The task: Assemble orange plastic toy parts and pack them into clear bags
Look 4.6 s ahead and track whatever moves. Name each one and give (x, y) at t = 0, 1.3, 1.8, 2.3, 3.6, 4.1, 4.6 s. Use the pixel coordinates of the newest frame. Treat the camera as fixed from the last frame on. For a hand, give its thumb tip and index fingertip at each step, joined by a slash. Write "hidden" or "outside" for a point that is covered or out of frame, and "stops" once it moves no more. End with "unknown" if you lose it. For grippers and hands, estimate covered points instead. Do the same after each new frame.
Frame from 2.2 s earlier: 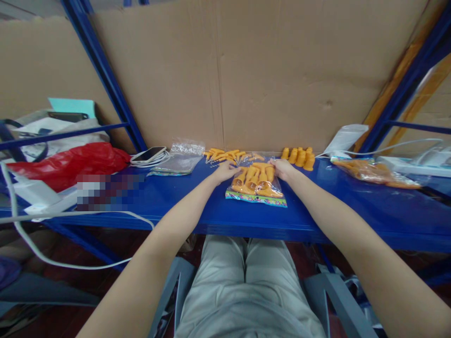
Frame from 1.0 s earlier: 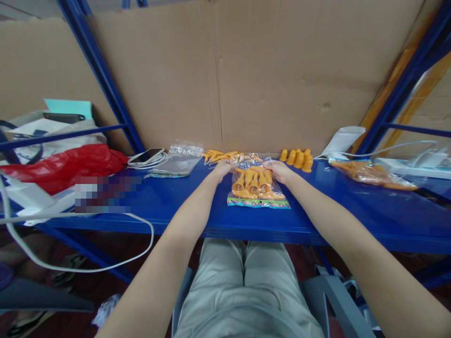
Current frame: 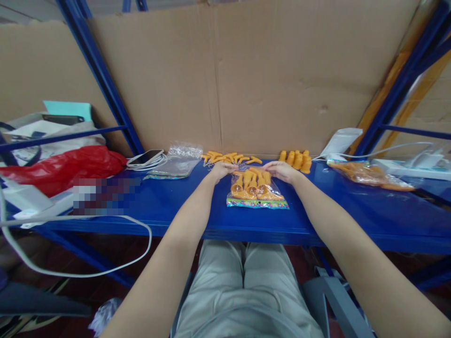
left hand: (239, 172)/(237, 168) (232, 172)/(238, 175) (243, 170)/(242, 175) (246, 169)/(253, 172) (256, 171)/(250, 165) unknown
right hand: (265, 171)/(263, 167) (270, 168)/(266, 170) (261, 169)/(257, 167) (260, 170)/(249, 169) (258, 171)/(250, 171) (257, 172)/(254, 173) (255, 168)/(248, 164)

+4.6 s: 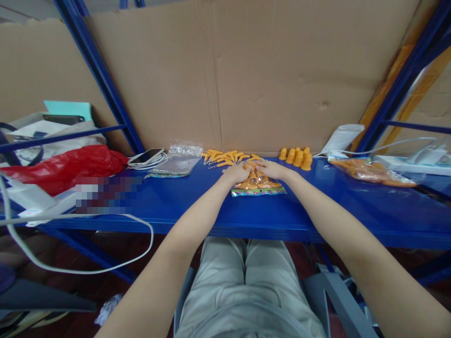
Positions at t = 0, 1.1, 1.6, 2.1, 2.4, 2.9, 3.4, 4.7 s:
left hand: (251, 166)/(243, 162) (248, 165)/(245, 164) (251, 166)/(247, 161) (246, 163)/(244, 165) (249, 163)/(246, 160) (250, 164)/(250, 163) (249, 165)/(246, 159) (252, 168)/(256, 168)
right hand: (255, 165)/(249, 162) (259, 165)/(250, 162) (258, 165)/(251, 162) (259, 164)/(254, 162) (258, 160)/(253, 157) (253, 166)/(243, 165) (253, 167)/(244, 165) (262, 163)/(262, 171)

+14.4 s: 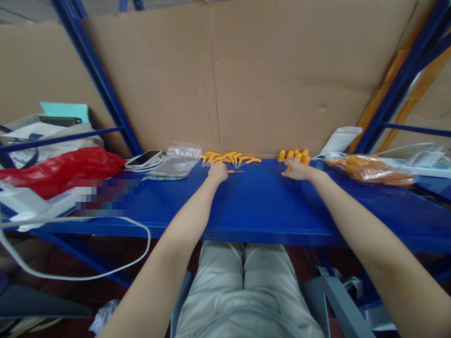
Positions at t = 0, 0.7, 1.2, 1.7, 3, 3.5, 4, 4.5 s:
orange toy handle with metal screw: (229, 172) (234, 170) (234, 171) (237, 172) (242, 172) stops
orange bell-shaped toy cap: (288, 163) (266, 167) (264, 165) (264, 164) (264, 167) (263, 167) (257, 169) (258, 170)
left hand: (223, 174)/(226, 171) (227, 172)/(232, 171) (228, 172)/(231, 169) (232, 175)/(232, 175) (238, 175)/(237, 175) (237, 175)/(236, 175) (238, 174)/(237, 174) (240, 173)/(239, 169)
right hand: (278, 173)/(279, 160) (262, 172)/(262, 168) (261, 168)/(262, 165) (261, 170)/(261, 165) (268, 169)/(264, 164) (268, 170)/(263, 165) (260, 175)/(253, 161) (260, 174)/(254, 162)

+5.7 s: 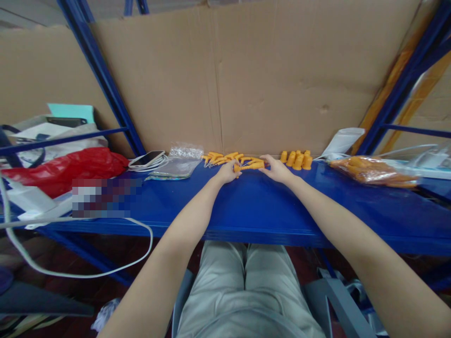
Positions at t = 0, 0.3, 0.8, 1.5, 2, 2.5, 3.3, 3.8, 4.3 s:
right hand: (260, 169)/(258, 159) (258, 169)/(259, 165) (258, 162)/(263, 172) (261, 160)/(260, 170) (262, 165)/(264, 171) (262, 167)/(261, 165) (258, 161)/(261, 171) (259, 157)/(264, 172) (259, 162)/(258, 163)

